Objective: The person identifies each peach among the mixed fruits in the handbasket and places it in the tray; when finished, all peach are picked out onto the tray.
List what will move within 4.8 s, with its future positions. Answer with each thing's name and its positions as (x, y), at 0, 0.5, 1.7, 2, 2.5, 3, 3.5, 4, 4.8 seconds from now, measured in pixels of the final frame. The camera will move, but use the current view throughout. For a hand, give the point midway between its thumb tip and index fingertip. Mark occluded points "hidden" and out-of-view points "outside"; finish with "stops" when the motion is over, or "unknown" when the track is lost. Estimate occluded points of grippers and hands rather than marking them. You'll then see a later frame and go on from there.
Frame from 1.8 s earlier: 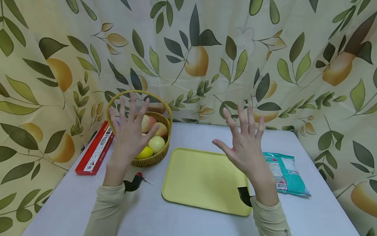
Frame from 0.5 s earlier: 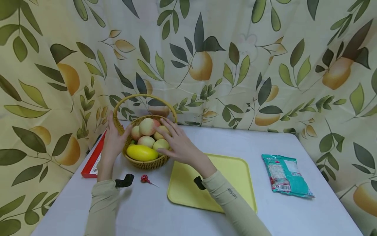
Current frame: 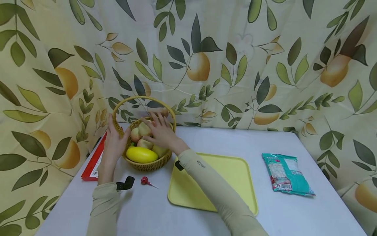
pale pink peach: (146, 129) (146, 130) (171, 148) (182, 147) (191, 146) (191, 152) (190, 154) (187, 154) (188, 151)
right hand: (150, 128) (149, 128) (175, 149) (186, 149) (194, 147) (193, 151) (191, 153) (188, 153) (188, 145)

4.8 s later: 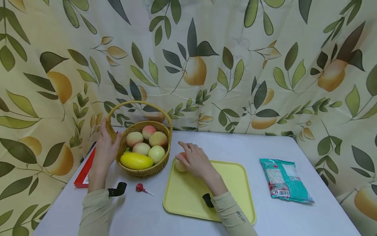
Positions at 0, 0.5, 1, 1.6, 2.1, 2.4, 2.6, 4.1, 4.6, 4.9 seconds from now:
large yellowish peach: (158, 140) (158, 140) (157, 139) (156, 138) (155, 139) (155, 137) (153, 136) (198, 154) (203, 153) (205, 155)
right hand: (184, 149) (156, 149) (149, 137) (157, 135) (158, 135) (157, 138) (155, 137) (201, 157) (207, 157) (209, 159)

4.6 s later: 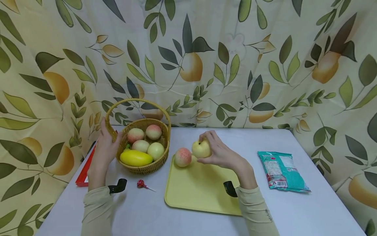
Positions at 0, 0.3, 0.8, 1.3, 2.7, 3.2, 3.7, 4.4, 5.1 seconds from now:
large yellowish peach: (201, 149) (204, 150) (207, 148) (207, 148) (205, 161) stops
right hand: (205, 152) (207, 154) (211, 148) (210, 149) (207, 160) (206, 159) (206, 157) (173, 161) (146, 135)

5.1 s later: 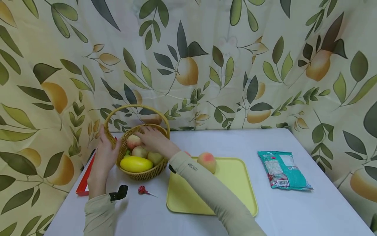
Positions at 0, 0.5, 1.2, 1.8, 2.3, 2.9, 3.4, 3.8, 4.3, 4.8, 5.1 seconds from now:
pink and cream peach: (153, 137) (152, 138) (151, 143) (195, 161) (224, 149) (231, 155) (230, 161) stops
right hand: (145, 140) (154, 137) (155, 144) (196, 162) (226, 150) (233, 154) (232, 161) (233, 162) (232, 162) (230, 164) (229, 161)

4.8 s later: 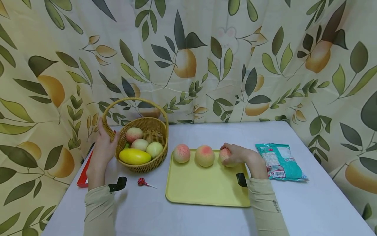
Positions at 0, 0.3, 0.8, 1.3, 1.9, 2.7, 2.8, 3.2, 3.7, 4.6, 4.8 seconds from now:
red-blushed peach: (134, 134) (134, 134) (134, 134) (134, 134) (129, 136) (131, 136) (132, 136) (131, 131) (152, 137) (183, 162) (184, 165)
right hand: (228, 157) (227, 154) (207, 138) (147, 148) (127, 135) unknown

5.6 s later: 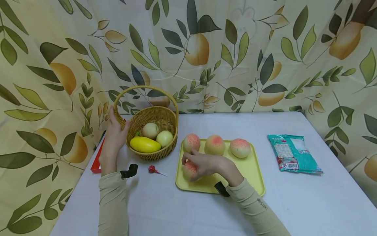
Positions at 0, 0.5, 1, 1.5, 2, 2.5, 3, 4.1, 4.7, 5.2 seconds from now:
pink and cream peach: (150, 130) (150, 130) (150, 130) (150, 130) (150, 130) (145, 132) (147, 128) (220, 164) (219, 169) (219, 171)
right hand: (195, 173) (196, 179) (193, 172) (158, 137) (147, 130) (147, 132) (155, 130) (223, 168) (221, 173) (222, 175)

